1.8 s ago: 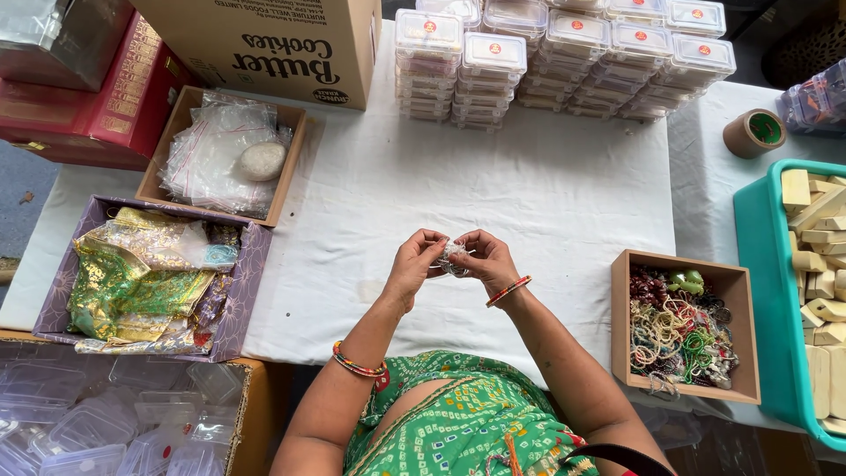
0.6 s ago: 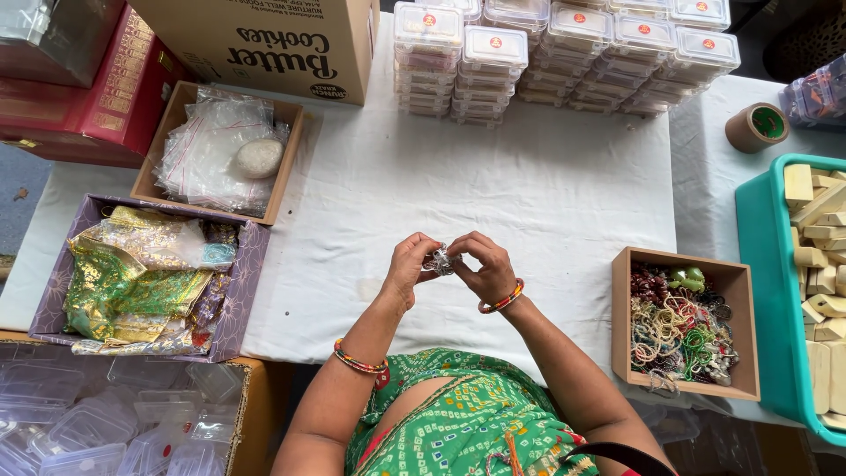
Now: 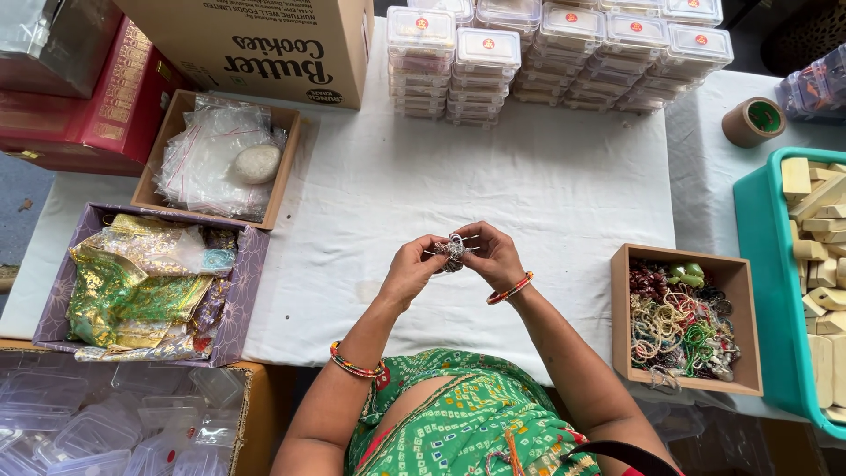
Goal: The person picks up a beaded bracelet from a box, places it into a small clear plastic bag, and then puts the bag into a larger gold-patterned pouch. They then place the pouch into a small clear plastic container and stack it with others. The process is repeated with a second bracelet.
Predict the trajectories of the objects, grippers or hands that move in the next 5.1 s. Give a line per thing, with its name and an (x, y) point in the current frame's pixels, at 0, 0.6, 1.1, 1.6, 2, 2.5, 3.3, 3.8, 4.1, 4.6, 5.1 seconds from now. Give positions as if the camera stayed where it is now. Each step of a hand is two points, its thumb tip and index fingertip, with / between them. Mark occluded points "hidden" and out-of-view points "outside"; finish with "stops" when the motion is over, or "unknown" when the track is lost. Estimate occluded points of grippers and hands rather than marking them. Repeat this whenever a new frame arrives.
left hand: (447, 256)/(451, 246) (444, 253)/(441, 238) (444, 248)/(445, 247) (458, 254)/(460, 244) (454, 255)/(457, 232) (445, 250)/(425, 215) (447, 240)/(456, 226) (436, 236)/(446, 229) (331, 206)/(316, 192) (207, 178)/(178, 155) (195, 160)/(192, 164)
right hand: (457, 253)/(457, 234) (456, 249)/(454, 233) (456, 254)/(455, 243) (460, 244)/(460, 238) (462, 246)/(463, 242) (467, 239)/(466, 233) (462, 249)/(465, 237) (462, 249)/(462, 241) (478, 248)/(479, 245) stops

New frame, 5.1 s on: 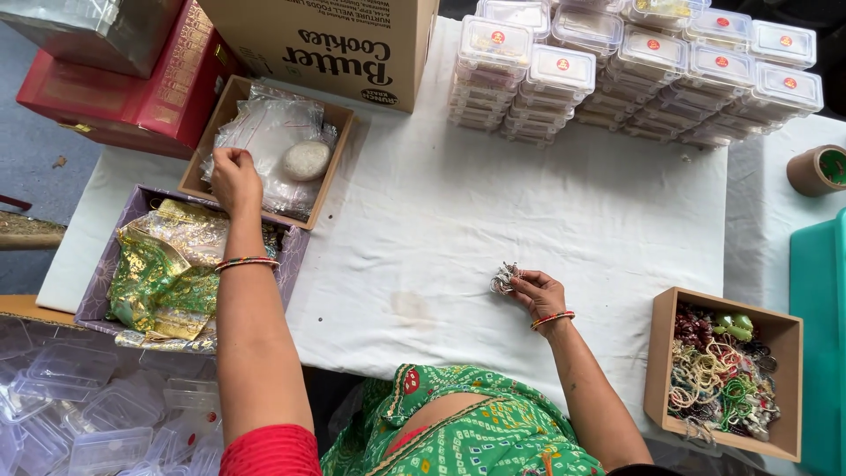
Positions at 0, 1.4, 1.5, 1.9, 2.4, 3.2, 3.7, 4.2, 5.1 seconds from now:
silver beaded bracelet: (504, 278) (489, 298) (485, 300) (484, 300) (473, 276) (476, 282) hidden hidden (469, 289)
small clear zip bag: (254, 143) (470, 241) (472, 243) (477, 250) (490, 261) (481, 261) (493, 275) (486, 280) (486, 294)
left hand: (245, 152)/(241, 156) (465, 264)/(457, 259) (467, 267)/(460, 261) (476, 271)/(468, 269) (474, 279)/(482, 267) (472, 281)/(483, 273) (486, 270)/(494, 263) (476, 281)/(455, 244) (464, 271)/(469, 272)
right hand: (518, 278)/(518, 273) (501, 296)/(502, 286) (492, 299)/(492, 282) (490, 299)/(490, 280) (496, 287)/(490, 281) (492, 295)/(488, 280) (497, 279)/(502, 272) (504, 277)/(510, 274) (512, 280)/(513, 273)

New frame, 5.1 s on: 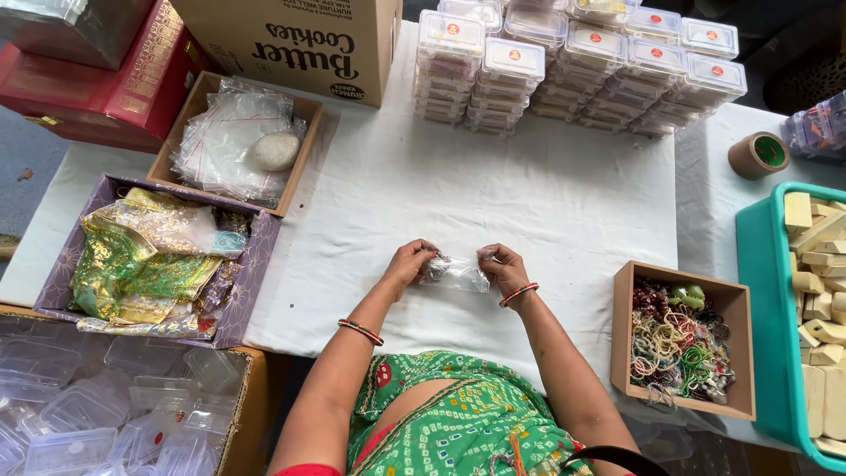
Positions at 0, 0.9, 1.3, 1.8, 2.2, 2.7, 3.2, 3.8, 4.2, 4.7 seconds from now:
silver beaded bracelet: (439, 270) (445, 277) (448, 276) (453, 276) (449, 244) (442, 226) (458, 229) (453, 233) stops
small clear zip bag: (455, 274) (453, 277) (455, 274) (464, 268) (451, 241) (444, 224) (458, 227) (453, 232) stops
left hand: (432, 252)/(438, 254) (435, 259)/(438, 254) (430, 259)/(439, 260) (445, 284)/(455, 265) (455, 249)/(455, 233) (438, 210)/(448, 216) (452, 223)/(439, 212) (453, 240)/(454, 219) (450, 242)/(453, 220) (429, 239)/(437, 223)
right hand: (479, 260)/(480, 252) (479, 264)/(478, 258) (488, 262)/(480, 263) (479, 261)/(484, 233) (462, 248)/(456, 237) (457, 232)/(450, 226) (473, 226)/(474, 223) (468, 233)/(464, 226) (462, 240)/(461, 228) (464, 239)/(463, 221)

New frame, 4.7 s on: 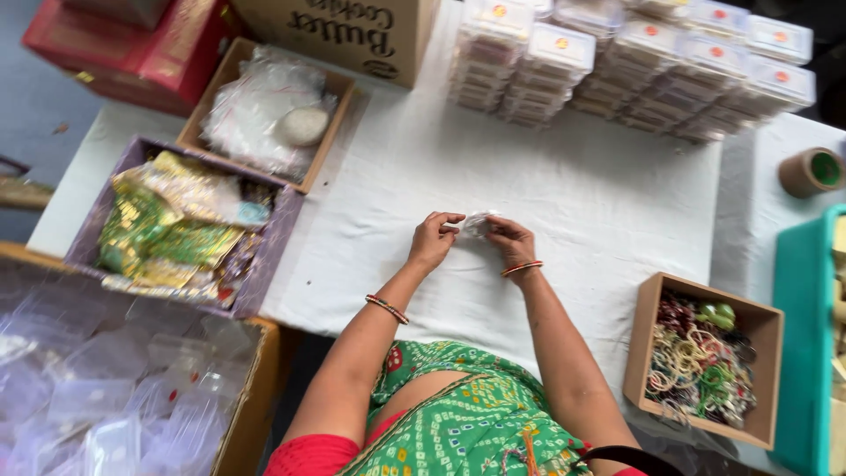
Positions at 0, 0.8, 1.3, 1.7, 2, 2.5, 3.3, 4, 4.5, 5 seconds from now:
silver beaded bracelet: (475, 226) (485, 225) (487, 225) (486, 223) (484, 223) (485, 223) (487, 225) stops
pale pink gold-patterned pouch: (189, 190) (189, 190) (189, 190) (189, 190) (189, 190) (179, 190) (269, 155) (441, 195) (419, 184) (420, 183)
clear packet with blue contents: (245, 210) (245, 210) (226, 208) (247, 197) stops
left hand: (453, 233)/(463, 217) (218, 231)/(219, 209) (211, 203)/(207, 206) (226, 194)/(227, 194) (224, 231)/(208, 208) (156, 204)/(165, 200) (257, 172)/(254, 169) (439, 240)/(436, 233) (398, 211)/(377, 197) (418, 218)/(418, 215)

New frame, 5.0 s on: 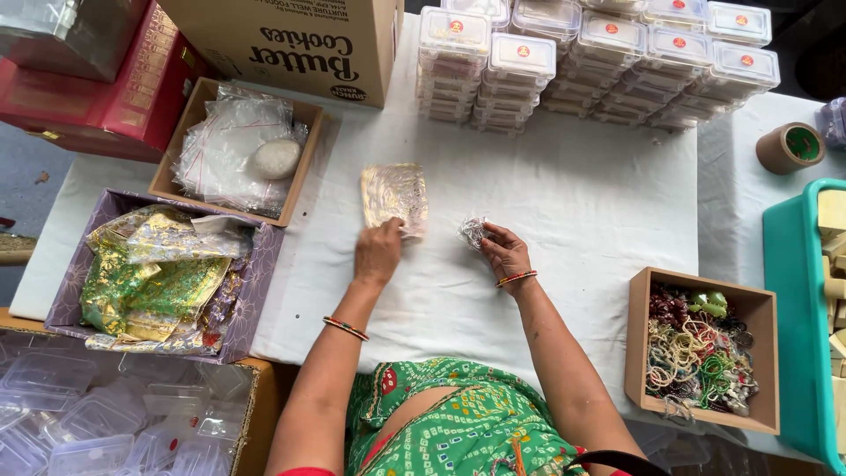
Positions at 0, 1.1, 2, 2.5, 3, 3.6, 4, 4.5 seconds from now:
pale pink gold-patterned pouch: (394, 198) (407, 203) (403, 200) (406, 202) (403, 198) (409, 202) (398, 201) (428, 211)
left hand: (398, 232)/(397, 229) (422, 252)/(437, 233) (412, 248)/(425, 224) (414, 251)/(419, 221) (417, 241)/(404, 207) (410, 246)/(402, 210) (411, 240)/(403, 223) (400, 223)/(401, 214)
right hand: (484, 239)/(484, 223) (446, 236)/(452, 234) (418, 256)/(419, 228) (409, 238)/(401, 209) (408, 239)/(402, 206) (421, 237)/(415, 217) (415, 222)/(411, 215) (448, 194)/(448, 180)

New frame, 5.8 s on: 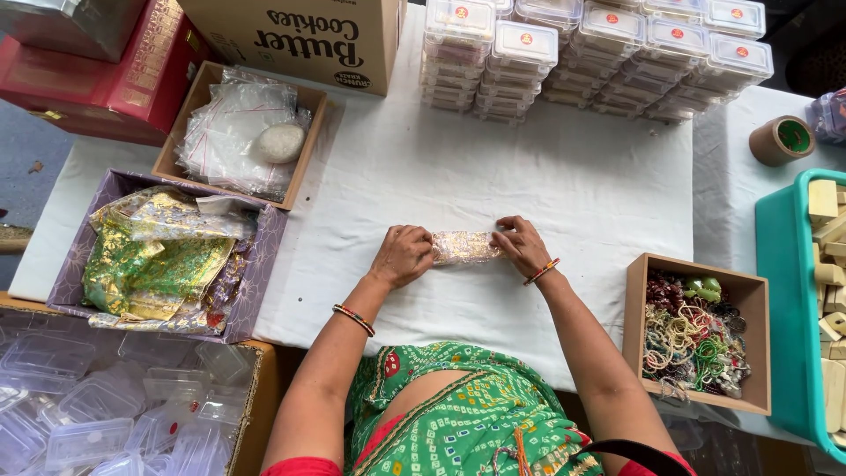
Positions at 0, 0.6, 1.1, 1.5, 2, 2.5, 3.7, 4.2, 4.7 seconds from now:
pale pink gold-patterned pouch: (465, 247) (472, 249) (458, 235) (458, 222) (468, 234) (460, 243) stops
left hand: (430, 257)/(429, 258) (437, 254)/(443, 246) (461, 246)/(459, 222) (443, 220)/(455, 212) (467, 234)/(450, 224) (451, 243)/(441, 230) unknown
right hand: (498, 241)/(491, 242) (495, 245)/(503, 238) (484, 224)/(482, 214) (463, 248)/(458, 234) (487, 228)/(485, 225) (474, 241)/(476, 240) stops

